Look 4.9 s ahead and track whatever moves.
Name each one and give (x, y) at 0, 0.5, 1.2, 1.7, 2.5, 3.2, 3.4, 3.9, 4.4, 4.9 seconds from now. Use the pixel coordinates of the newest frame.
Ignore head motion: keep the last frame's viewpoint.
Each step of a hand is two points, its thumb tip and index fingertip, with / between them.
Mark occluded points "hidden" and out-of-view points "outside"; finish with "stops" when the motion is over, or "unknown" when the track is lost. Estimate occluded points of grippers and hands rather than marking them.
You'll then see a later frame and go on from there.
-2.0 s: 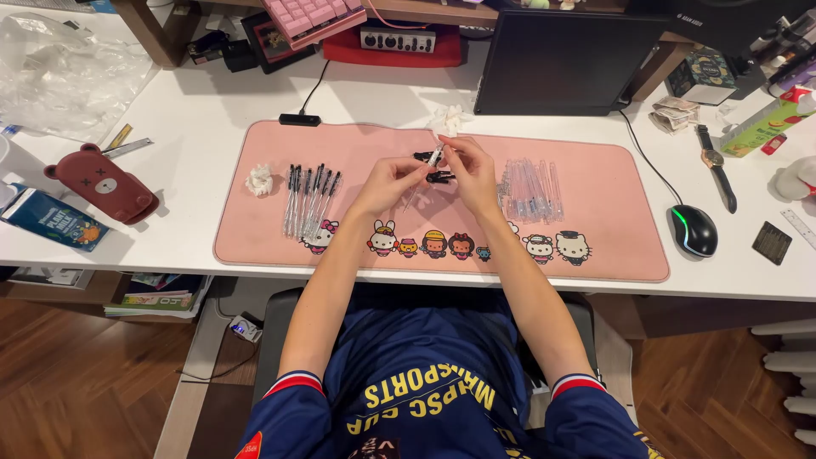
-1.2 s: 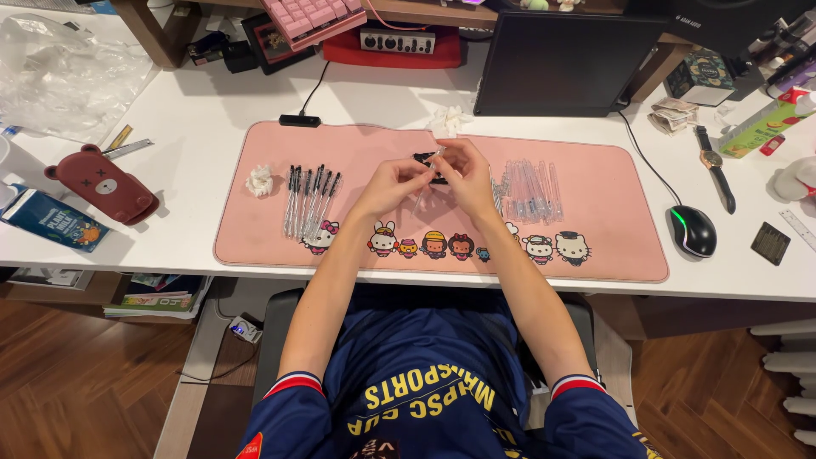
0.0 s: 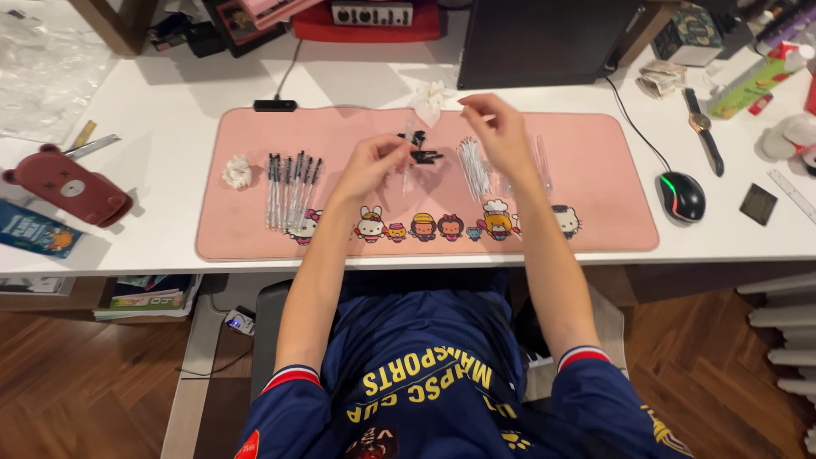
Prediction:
clear pen barrel: (408, 157) (404, 148) (379, 175) (378, 177) (375, 182) (375, 182) (375, 182) (375, 182) (375, 182) hidden
crumpled white tissue: (432, 99) (430, 100) (438, 93) (481, 76) (521, 86) (513, 87) (507, 90) (465, 126) (463, 114) (446, 113)
thin white pen refill: hidden hidden hidden hidden hidden hidden (457, 166) (453, 141) (453, 127) (438, 131)
left hand: (409, 149)/(414, 149) (403, 144)/(409, 145) (384, 177)/(383, 160) (387, 174)/(377, 162) (465, 174)/(456, 179) (454, 181)/(452, 177) (457, 179)/(449, 180) (457, 146)/(448, 153) (452, 138)/(441, 144) (430, 147)/(430, 147)
right hand: (462, 109)/(459, 98) (439, 113)/(440, 72) (445, 95)/(439, 91) (487, 79)/(490, 71) (527, 95)/(534, 81) (521, 95)/(528, 81) (516, 100)/(521, 86) (463, 136)/(461, 116) (460, 118)/(458, 104) (451, 110)/(448, 104)

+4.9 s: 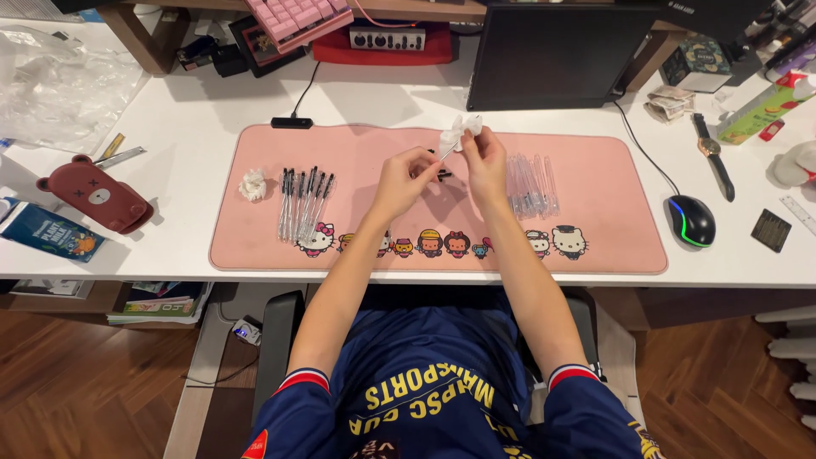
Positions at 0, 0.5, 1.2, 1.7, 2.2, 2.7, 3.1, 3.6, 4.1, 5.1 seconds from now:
crumpled white tissue: (459, 134) (478, 128) (448, 152) (428, 184) (428, 184) (429, 182) (437, 167) (444, 149) (463, 146) (439, 167)
thin white pen refill: (451, 150) (452, 153) (435, 159) (435, 177) (427, 162) (423, 152) (404, 156) (439, 162) (448, 162) (429, 175)
left hand: (443, 166)/(443, 166) (438, 170)/(437, 172) (434, 163)/(436, 173) (429, 153)/(430, 155) (426, 150)/(428, 152) (425, 151)/(426, 154) (394, 133)/(399, 136) (443, 168)/(442, 168) (442, 173)/(443, 172) (404, 142)/(410, 151)
right hand: (464, 131)/(461, 125) (482, 123)/(480, 116) (453, 143)/(448, 141) (427, 173)/(418, 169) (429, 174)/(419, 172) (427, 174)/(420, 172) (441, 162)/(435, 159) (443, 150)/(443, 144) (466, 137)/(465, 129) (439, 159)/(432, 158)

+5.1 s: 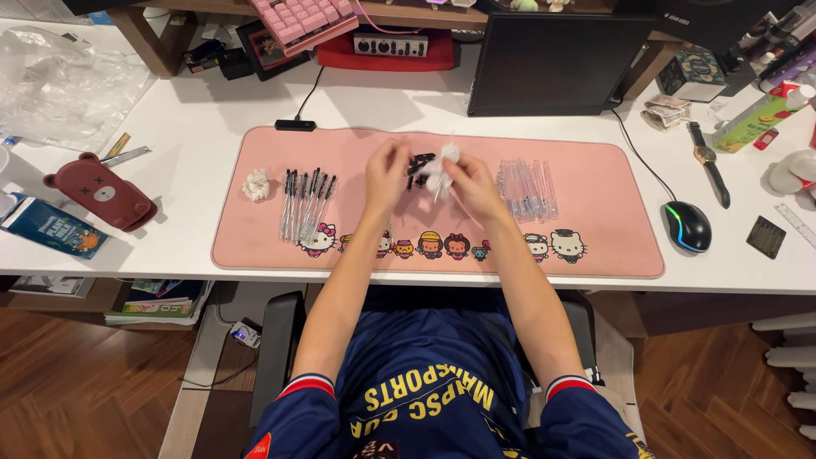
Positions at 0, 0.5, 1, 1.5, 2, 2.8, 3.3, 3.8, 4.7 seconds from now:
clear pen barrel: hidden hidden hidden hidden (387, 207) (387, 207) hidden hidden (410, 168)
crumpled white tissue: (440, 171) (430, 192) (430, 190) (432, 194) (463, 120) (452, 129) stops
thin white pen refill: (430, 179) (433, 187) (426, 171) (405, 155) (394, 145) (411, 140) (467, 134) (467, 138) (480, 143)
left hand: (405, 146)/(412, 154) (432, 164)/(433, 164) (427, 156)/(431, 157) (388, 138)/(392, 138) (387, 134)/(396, 131) (402, 140)/(403, 143) (403, 165)/(388, 180) (390, 198)/(381, 202) (410, 161)/(422, 163)
right hand: (440, 162)/(433, 162) (429, 181)/(423, 182) (428, 184)/(421, 186) (424, 189)/(417, 187) (468, 127)/(466, 110) (443, 143)/(439, 133) (502, 124)/(498, 120) (501, 124)/(495, 120) (512, 123)/(509, 112)

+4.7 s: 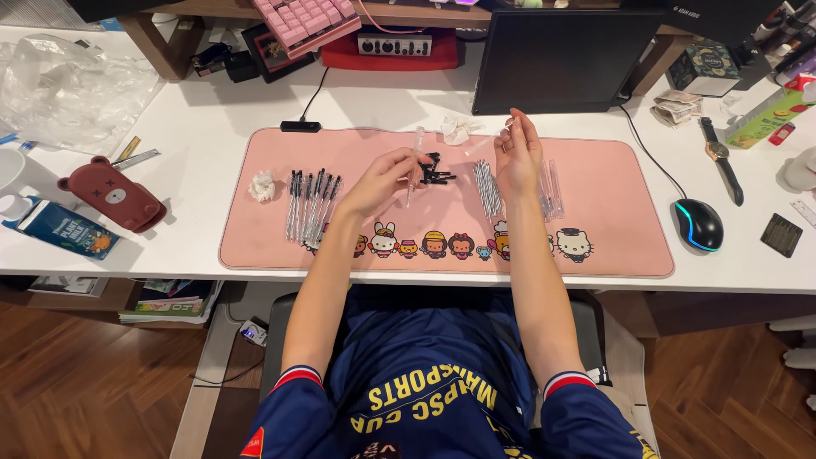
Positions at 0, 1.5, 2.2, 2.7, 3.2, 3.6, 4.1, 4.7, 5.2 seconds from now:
clear pen barrel: (414, 167) (423, 190) (412, 197) (421, 188) (422, 185) (419, 178) (421, 181) stops
thin white pen refill: (485, 142) (473, 147) (458, 153) (429, 175) (424, 181) (419, 180) (421, 182) (425, 187) (423, 189)
left hand: (414, 160)/(426, 162) (424, 184)/(440, 184) (424, 182)/(439, 183) (424, 180)/(436, 180) (424, 179)/(436, 177) (422, 173)/(433, 170) (424, 176)/(435, 173) (429, 181)/(438, 177) (427, 181)/(431, 176)
right hand: (517, 121)/(514, 110) (510, 122)/(512, 118) (490, 128)/(494, 124) (453, 144)/(454, 141) (449, 147)/(446, 145) (444, 148)/(437, 140) (442, 152)/(434, 140) (434, 157)/(434, 143) (431, 159)/(431, 145)

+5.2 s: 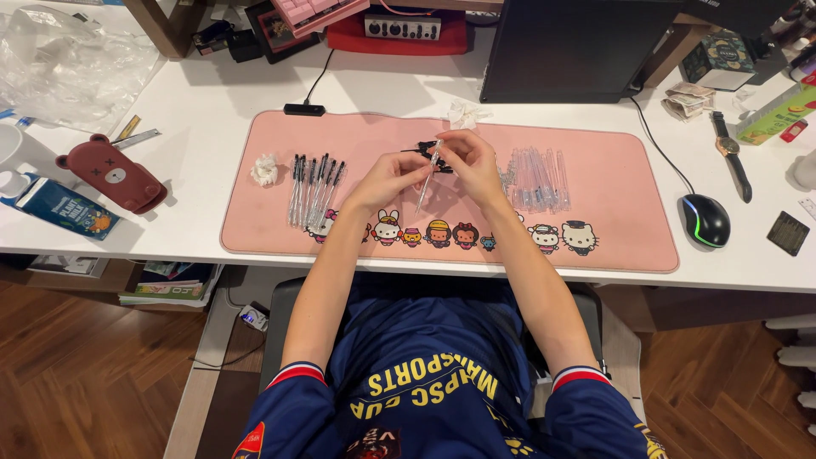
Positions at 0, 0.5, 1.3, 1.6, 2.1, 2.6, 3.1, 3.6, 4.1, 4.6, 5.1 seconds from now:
clear pen barrel: (428, 176) (424, 181) (414, 189) (406, 193) stops
crumpled white tissue: (464, 115) (464, 115) (464, 115) (464, 115) (464, 115) (464, 115) (464, 115) (464, 115) (463, 91) (479, 104) (448, 123)
thin white pen refill: (427, 179) (423, 184) (414, 191) (406, 195) stops
black pen cap: hidden hidden hidden hidden hidden (453, 166) (453, 164) (470, 145) (506, 110) (494, 106) (440, 125)
left hand: (432, 171)/(436, 166) (430, 167)/(433, 164) (422, 181)/(415, 177) (416, 181)/(406, 180) (413, 180)/(402, 182) (407, 156)/(399, 164) (403, 153)/(397, 164) (405, 141)/(401, 147) (466, 125)/(470, 103) (471, 107)/(467, 96) (444, 131)/(443, 124)
right hand: (437, 148)/(437, 134) (431, 153)/(431, 138) (472, 142)/(471, 140) (508, 138)/(512, 136) (493, 152)/(494, 149) (459, 159)/(458, 154) (459, 170)/(460, 165) (483, 153)/(484, 146) (507, 121)/(519, 115) (494, 116)/(498, 112) (448, 141)/(449, 136)

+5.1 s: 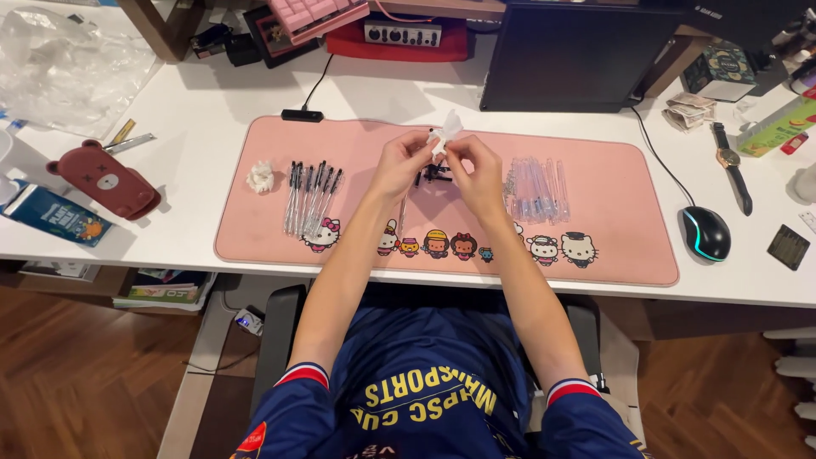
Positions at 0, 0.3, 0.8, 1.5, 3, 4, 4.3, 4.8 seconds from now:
crumpled white tissue: (445, 134) (442, 140) (448, 143) (443, 139) (451, 159) (447, 155) (446, 150) (446, 142)
black pen cap: (437, 135) (435, 137) (454, 129) (446, 148) (456, 155) (456, 155) (458, 153) (458, 145)
left hand: (441, 141)/(441, 133) (439, 142)/(439, 135) (447, 148)/(443, 140) (437, 139)/(436, 134) (453, 162)/(452, 157) (447, 163)/(446, 154) (449, 158)/(444, 148) (445, 145)/(446, 138)
right hand: (445, 151)/(446, 146) (442, 154)/(442, 147) (464, 139)/(464, 141) (450, 152)/(451, 154) (466, 144)/(463, 147) (460, 148)/(461, 152) (466, 147)/(464, 146) (471, 140)/(469, 138)

